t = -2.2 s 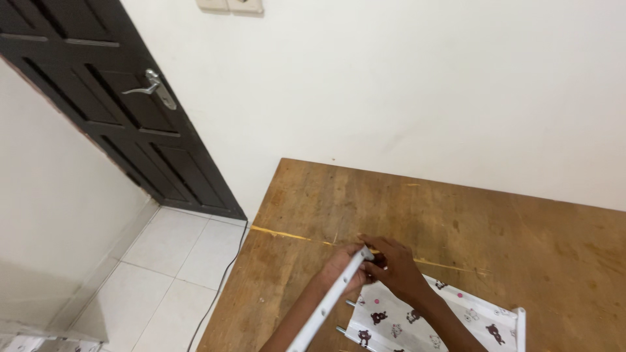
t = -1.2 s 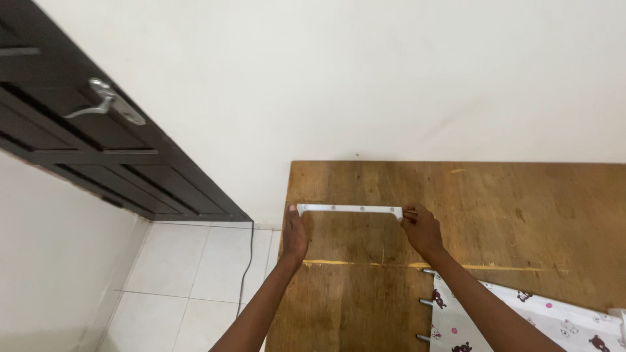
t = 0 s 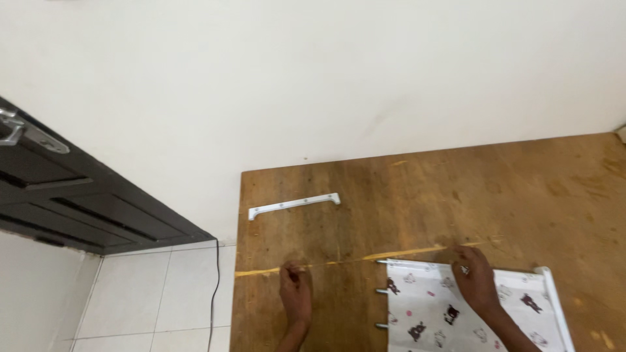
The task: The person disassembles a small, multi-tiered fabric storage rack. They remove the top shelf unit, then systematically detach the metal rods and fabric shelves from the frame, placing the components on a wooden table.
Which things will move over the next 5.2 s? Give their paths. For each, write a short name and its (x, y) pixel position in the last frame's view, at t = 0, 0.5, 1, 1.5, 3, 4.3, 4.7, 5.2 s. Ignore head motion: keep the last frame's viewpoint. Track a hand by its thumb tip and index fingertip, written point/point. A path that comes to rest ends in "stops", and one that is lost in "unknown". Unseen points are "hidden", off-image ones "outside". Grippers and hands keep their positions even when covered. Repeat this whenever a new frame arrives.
bear-print fabric shelf: (460, 311) (457, 309) (445, 287) (415, 285) (354, 288) (278, 282) (269, 273) (290, 269)
white plastic side bracket: (557, 311) (530, 297) (519, 273) (513, 267) (527, 274) stops
left hand: (300, 268)/(298, 264) (364, 300)/(361, 297) (361, 290)/(355, 285) (329, 289)/(323, 284) (314, 307)/(276, 290) (232, 302)/(205, 298) (207, 274)/(203, 263) (231, 254)/(234, 234)
right hand: (455, 262)/(456, 245) (519, 301)/(526, 291) (501, 270)/(501, 251) (500, 269)/(497, 251) (434, 278)/(433, 252) (382, 294)/(397, 262) (359, 281)/(363, 271) (394, 267)/(386, 273)

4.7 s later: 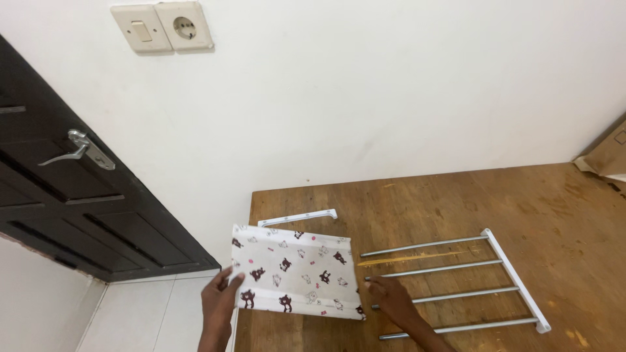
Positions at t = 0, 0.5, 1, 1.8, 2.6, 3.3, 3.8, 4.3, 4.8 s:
bear-print fabric shelf: (296, 273) (317, 261) (437, 227) (457, 210) (436, 214) (431, 213) stops
white plastic side bracket: (515, 278) (515, 278) (515, 278) (515, 278) (515, 278) (515, 278) (492, 286) (520, 303) (518, 304)
metal rod: (424, 245) (424, 245) (424, 245) (424, 245) (424, 245) (424, 245) (424, 245) (369, 287) (367, 281)
left hand: (242, 276)/(235, 269) (281, 239)/(279, 229) (361, 226)/(356, 219) (391, 207)/(380, 199) (393, 245)/(382, 236) (413, 286)/(411, 272) (434, 281)/(430, 256) (475, 262)/(473, 261) (500, 266)/(496, 265)
right hand: (369, 287)/(371, 281) (399, 273)/(392, 280) (516, 229)/(512, 230) (522, 191)/(513, 193) (501, 228)/(499, 228) (491, 262)/(492, 258) (476, 285)/(474, 278) (489, 262)/(487, 252) (491, 257)/(482, 250)

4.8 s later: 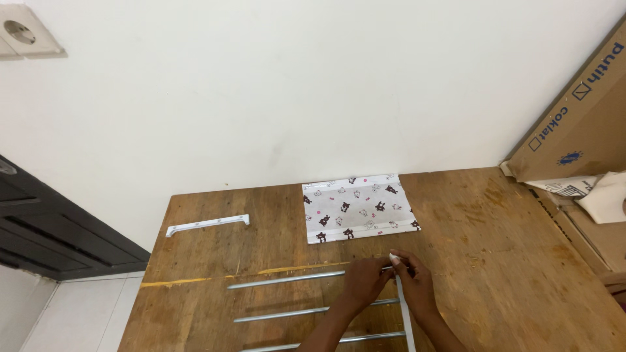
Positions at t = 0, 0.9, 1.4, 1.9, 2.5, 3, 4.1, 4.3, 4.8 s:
white plastic side bracket: (405, 311) (410, 332) (405, 304) (401, 277) stops
metal rod: (311, 277) (297, 277) (298, 255) (226, 227) (225, 207) (229, 203) stops
left hand: (395, 270)/(394, 268) (357, 282)/(367, 274) (228, 260)/(213, 248) (148, 237)/(139, 240) (165, 223)/(167, 216) (158, 214)/(155, 209) (329, 259)/(315, 239) (339, 261)/(321, 238) (354, 309)/(353, 294)
right hand: (394, 260)/(390, 252) (385, 271)/(379, 274) (377, 252)/(373, 255) (293, 214)/(295, 217) (278, 204)/(282, 201) (282, 208)/(290, 198) (431, 257)/(431, 239) (452, 247)/(438, 233) (400, 292)/(401, 282)

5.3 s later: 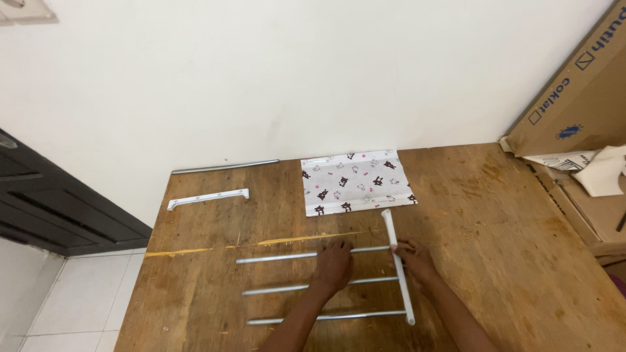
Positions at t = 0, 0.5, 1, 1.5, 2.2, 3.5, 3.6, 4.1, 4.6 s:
white plastic side bracket: (399, 265) (407, 251) (404, 247) (399, 248) (399, 247) (398, 234) stops
metal rod: (313, 254) (312, 244) (305, 247) (295, 255) (296, 235) (253, 201) (238, 198) (226, 176) (231, 171)
metal rod: (308, 286) (325, 278) (314, 286) (312, 294) (326, 263) (321, 277) stops
metal rod: (328, 317) (331, 313) (333, 319) (332, 324) (329, 291) (317, 305) stops
left hand: (352, 256)/(351, 251) (365, 235)/(356, 239) (359, 237)/(355, 235) (351, 234)/(349, 253) (327, 233)/(338, 222) (187, 215)/(174, 197) (166, 206)/(164, 196) (158, 187)/(164, 188) (181, 189)/(179, 183)
right hand: (394, 247)/(393, 242) (402, 228)/(398, 225) (397, 224)/(394, 218) (391, 228)/(389, 219) (398, 230)/(395, 230) (328, 190)/(325, 189) (314, 186)/(312, 183) (292, 175)/(295, 173) (285, 172)/(290, 166)

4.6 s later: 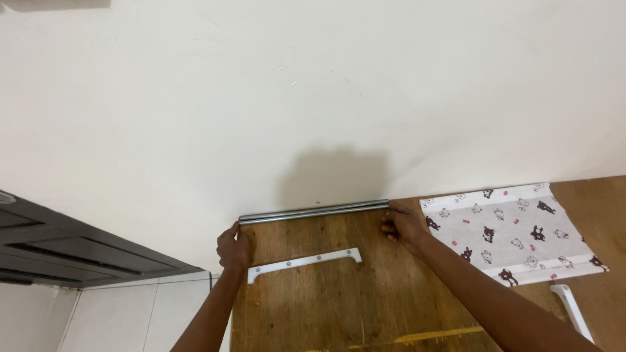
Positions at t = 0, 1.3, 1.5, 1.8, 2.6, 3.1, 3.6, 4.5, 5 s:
white plastic side bracket: (574, 315) (574, 315) (574, 315) (574, 315) (569, 343) outside outside outside (549, 317)
metal rod: (315, 213) (339, 241) stops
left hand: (244, 235)/(238, 224) (582, 351)/(526, 285) outside/(575, 316) outside outside outside outside outside outside
right hand: (389, 216)/(389, 204) outside outside outside (588, 351)/outside outside outside outside (572, 327)/(559, 335)

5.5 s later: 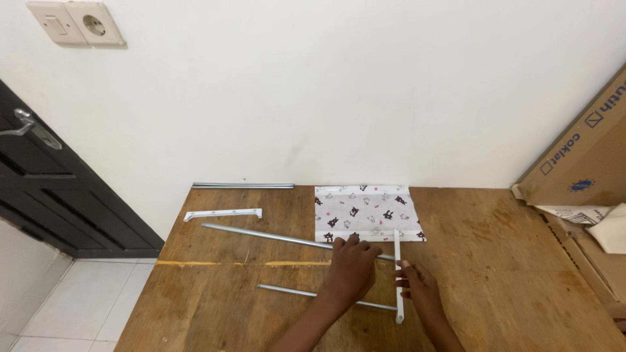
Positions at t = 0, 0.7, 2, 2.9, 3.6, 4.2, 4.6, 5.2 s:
white plastic side bracket: (398, 275) (400, 265) (400, 265) (400, 265) (400, 265) (403, 291) (409, 278) (414, 200)
metal rod: (298, 242) (367, 238) (270, 217) (246, 202) (240, 195) stops
metal rod: (321, 295) (321, 295) (321, 295) (321, 295) (321, 295) (322, 312) (333, 301) (321, 244)
left hand: (367, 261)/(377, 254) (292, 229)/(266, 215) (190, 244)/(177, 223) (183, 201)/(194, 204) (166, 204)/(159, 200) (288, 313)/(297, 298) (311, 308)/(325, 295) (392, 250)/(395, 241)
right hand: (407, 265)/(397, 268) (482, 256)/(469, 254) (358, 222)/(356, 216) (302, 207)/(303, 202) (342, 229)/(344, 221) (413, 327)/(413, 322) (421, 302)/(415, 308) (432, 237)/(423, 234)

